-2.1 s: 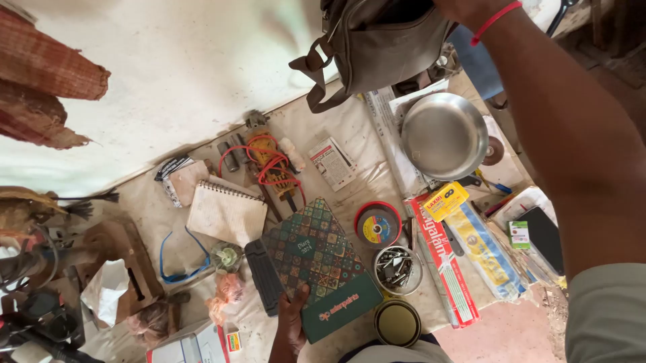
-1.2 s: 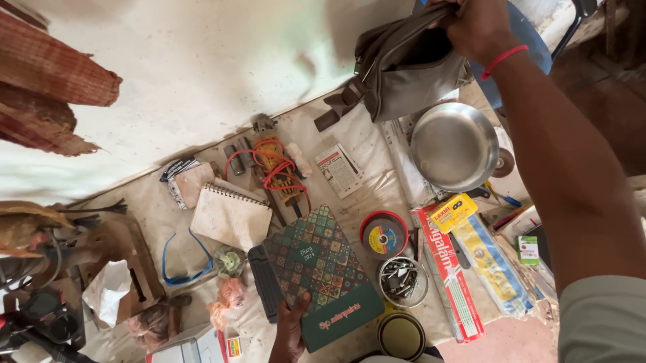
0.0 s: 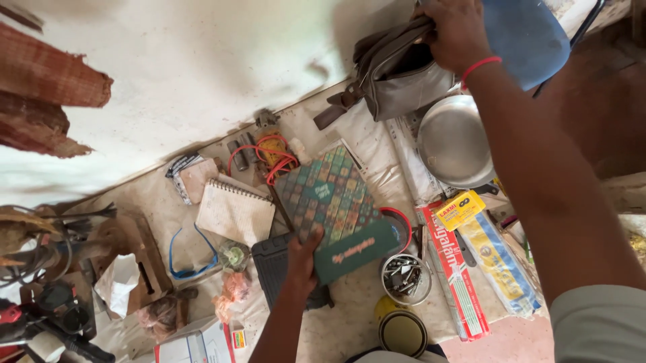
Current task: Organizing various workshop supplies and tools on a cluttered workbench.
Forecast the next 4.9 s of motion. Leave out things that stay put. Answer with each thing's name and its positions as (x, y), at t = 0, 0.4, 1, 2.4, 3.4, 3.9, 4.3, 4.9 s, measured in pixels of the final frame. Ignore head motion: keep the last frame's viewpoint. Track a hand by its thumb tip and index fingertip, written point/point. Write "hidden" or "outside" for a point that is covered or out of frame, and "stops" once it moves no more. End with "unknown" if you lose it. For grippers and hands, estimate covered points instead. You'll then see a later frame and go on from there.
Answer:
brown leather shoulder bag: (402, 73) (402, 71) (402, 72) (316, 91) stops
green patterned diary: (336, 212) (349, 166) (354, 149) (359, 162) stops
left hand: (321, 228)/(316, 227) (341, 168)/(336, 171) (341, 156)/(329, 139) (327, 150)/(290, 116) (351, 186)/(342, 167) (353, 184)/(354, 165) (352, 183)/(354, 163) (352, 189)/(353, 166)
right hand: (421, 39)/(417, 21) (423, 31)/(422, 15) (431, 34)/(423, 21) (384, 91)/(385, 64) (404, 123)/(398, 122) (415, 87)/(414, 73) (419, 91)/(416, 85) (410, 85)/(408, 84)

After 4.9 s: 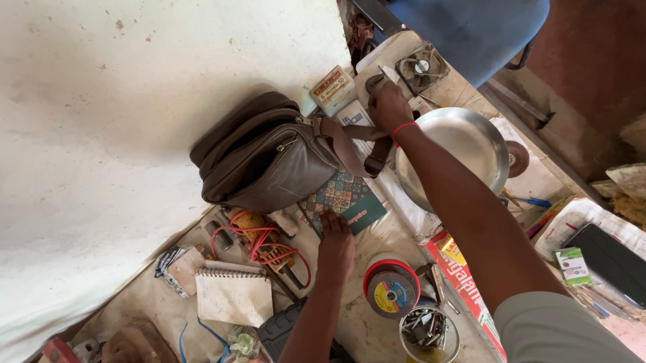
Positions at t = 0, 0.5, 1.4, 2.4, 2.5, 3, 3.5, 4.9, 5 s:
small green and white packet: (572, 266) (572, 266) (572, 266) (567, 264) (567, 263) outside outside outside outside
left hand: (344, 241)/(337, 216) (342, 241)/(337, 215) (344, 238)/(339, 217) (389, 344)/(384, 316) outside/(398, 353) outside outside outside outside
right hand: (373, 110)/(370, 109) (385, 99)/(382, 95) (376, 110)/(380, 104) (565, 289)/(599, 286) (567, 289)/(596, 286) outside outside outside outside

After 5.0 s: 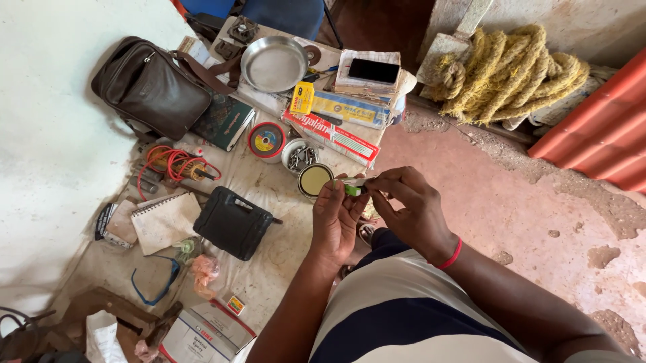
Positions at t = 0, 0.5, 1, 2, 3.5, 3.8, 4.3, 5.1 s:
small green and white packet: (351, 187) (387, 163) (452, 101) (418, 110) (388, 119) (388, 119) (389, 121) (400, 113)
left hand: (337, 185)/(345, 177) (365, 160)/(375, 158) (419, 109)/(427, 108) (393, 122)/(394, 119) (370, 128)/(368, 131) (371, 129)/(368, 131) (374, 129)/(367, 132) (388, 123)/(375, 128)
right hand: (373, 194)/(370, 182) (399, 166)/(411, 161) (455, 120)/(463, 105) (428, 128)/(428, 113) (403, 130)/(404, 118) (404, 130)/(407, 117) (404, 132)/(407, 123) (411, 122)/(417, 112)

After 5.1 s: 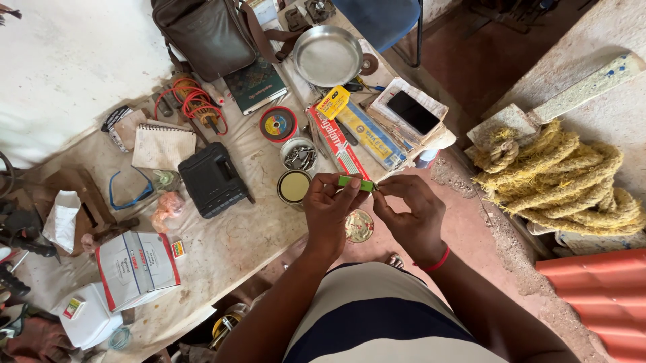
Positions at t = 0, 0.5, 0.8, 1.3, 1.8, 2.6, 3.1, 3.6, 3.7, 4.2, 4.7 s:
small green and white packet: (357, 184) (376, 177) (396, 177) (405, 185) (385, 178) (358, 140) (373, 88) (356, 85) stops
left hand: (353, 182)/(343, 178) (373, 174)/(365, 176) (393, 174)/(384, 176) (400, 181)/(393, 184) (376, 173)/(371, 175) (342, 149)/(340, 146) (335, 136)/(337, 138) (336, 146)/(336, 146) (334, 143)/(337, 145) (324, 89)/(311, 84) (337, 174)/(329, 164)
right hand: (374, 194)/(382, 189) (399, 191)/(401, 179) (421, 188)/(425, 179) (423, 198)/(429, 189) (404, 199)/(413, 179) (367, 141)/(372, 137) (379, 86)/(386, 85) (370, 74)/(368, 73) (368, 76)/(363, 72) (339, 147)/(332, 149) (356, 107)/(353, 98)

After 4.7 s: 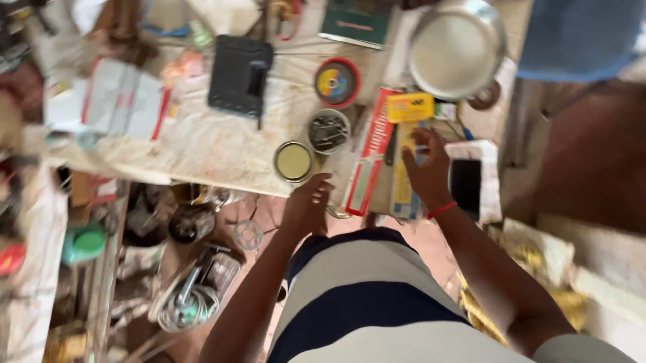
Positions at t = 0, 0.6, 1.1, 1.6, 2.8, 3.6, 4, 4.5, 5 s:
black plastic tool case: (240, 77) (240, 77) (240, 77) (240, 77) (240, 77) (240, 77) (238, 75) (228, 72) (216, 106)
left hand: (327, 193)/(329, 176) (314, 196)/(320, 188) (285, 204)/(290, 196) (253, 215)/(257, 208) (256, 185)/(259, 180) (209, 121)/(213, 117) (244, 110)/(220, 93) (231, 99)/(232, 99) (207, 129)/(219, 123)
right hand: (405, 148)/(415, 133) (446, 194)/(478, 192) unknown

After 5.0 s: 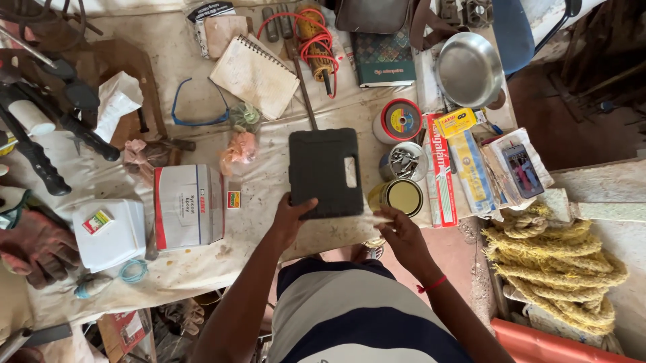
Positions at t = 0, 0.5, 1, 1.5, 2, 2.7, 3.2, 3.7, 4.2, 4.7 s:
black plastic tool case: (325, 172) (342, 179) (310, 214) (315, 210) (314, 210) (315, 210) (317, 209) (321, 210) (321, 216) (325, 219)
left hand: (315, 198)/(305, 191) (322, 211)/(313, 191) (291, 194)/(283, 180) (295, 194)/(288, 182) (294, 194)/(293, 185) (297, 188)/(296, 187) (299, 188)/(297, 187) (297, 184)/(297, 186) (298, 182)/(298, 183) (293, 197)/(276, 188)
right hand: (381, 225)/(381, 209) (353, 217)/(365, 185) (337, 238)/(335, 211) (347, 226)/(353, 204) (351, 215)/(344, 209) (350, 214)/(343, 209) (347, 214)/(342, 209) (346, 211)/(340, 205) (346, 211)/(340, 203) (351, 218)/(345, 208)

